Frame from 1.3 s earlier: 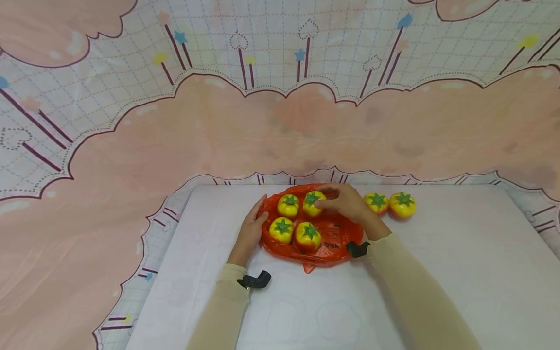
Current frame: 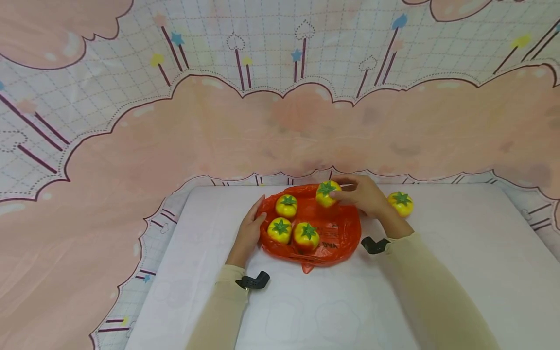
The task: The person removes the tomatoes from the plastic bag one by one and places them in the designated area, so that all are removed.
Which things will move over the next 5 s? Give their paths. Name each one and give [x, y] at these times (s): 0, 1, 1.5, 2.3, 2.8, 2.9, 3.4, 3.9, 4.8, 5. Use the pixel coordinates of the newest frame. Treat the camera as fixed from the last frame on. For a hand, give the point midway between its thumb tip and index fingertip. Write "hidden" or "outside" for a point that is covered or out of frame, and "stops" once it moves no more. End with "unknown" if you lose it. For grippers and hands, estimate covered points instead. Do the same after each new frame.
yellow-red tomato: [328, 193] [349, 188] [362, 186] [388, 184] [407, 182] [411, 183] [426, 187] [432, 193] [429, 202] [429, 203]
right hand: [324, 188] [346, 182] [359, 179] [386, 175] [406, 174] [411, 175] [426, 179] [431, 185] [428, 194] [428, 195]

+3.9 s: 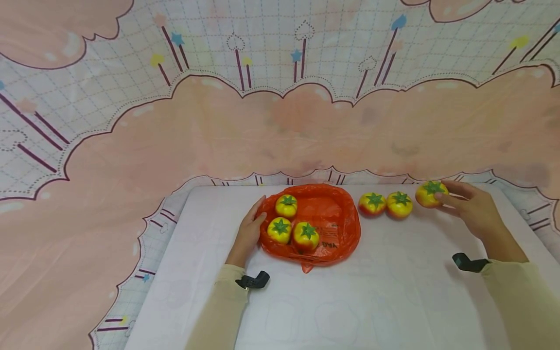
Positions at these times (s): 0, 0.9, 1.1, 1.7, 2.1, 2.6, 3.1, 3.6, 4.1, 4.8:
yellow-red tomato: [431, 193] [428, 202] stops
right hand: [431, 185] [428, 194] [427, 196] [426, 199] [428, 199] [430, 196] [434, 190] [428, 184] [416, 178] [389, 178]

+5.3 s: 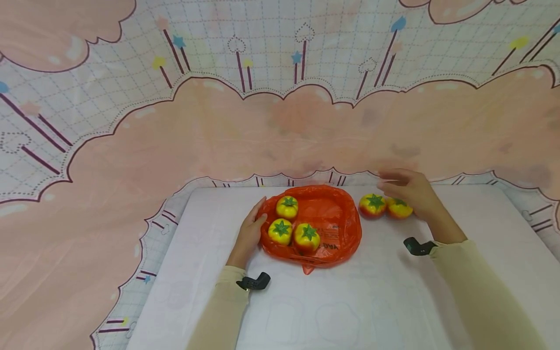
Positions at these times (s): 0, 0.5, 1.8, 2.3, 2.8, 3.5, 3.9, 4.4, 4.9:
yellow-red tomato: [306, 237] [306, 237] [306, 237] [306, 237] [306, 237] [307, 237] [306, 238] [307, 234] [317, 230]
right hand: [372, 177] [355, 181] [319, 202] [307, 211] [299, 220] [293, 229] [294, 231] [295, 227] [304, 221]

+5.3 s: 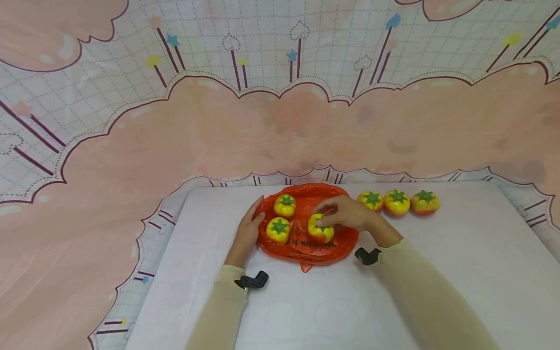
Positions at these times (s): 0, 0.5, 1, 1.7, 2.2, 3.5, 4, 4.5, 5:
yellow-red tomato: [320, 228] [326, 228] [333, 227] [348, 224] [361, 224] [380, 231] stops
right hand: [308, 219] [314, 218] [321, 217] [337, 215] [351, 215] [371, 220] stops

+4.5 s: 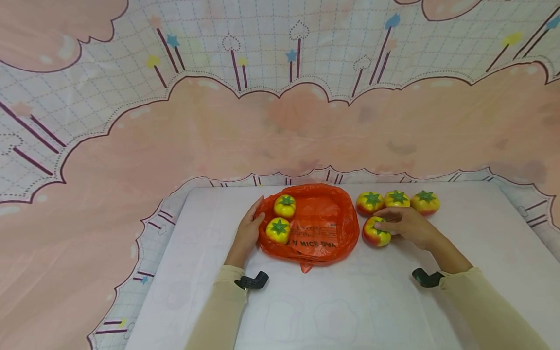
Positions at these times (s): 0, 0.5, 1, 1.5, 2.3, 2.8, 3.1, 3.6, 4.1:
right hand: [368, 221] [368, 221] [373, 219] [378, 211] [361, 200] [341, 195] [329, 195] [315, 197] [304, 198]

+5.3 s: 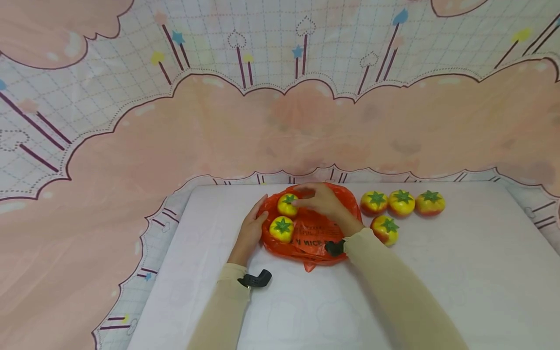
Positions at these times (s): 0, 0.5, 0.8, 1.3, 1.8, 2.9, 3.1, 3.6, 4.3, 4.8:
yellow-red tomato: [288, 204] [287, 205] [288, 205] [287, 205] [289, 205] [298, 201] [300, 200] [308, 200] [321, 198] [329, 198]
right hand: [285, 196] [283, 198] [280, 201] [280, 202] [282, 201] [291, 197] [292, 197] [300, 196] [313, 195] [322, 193]

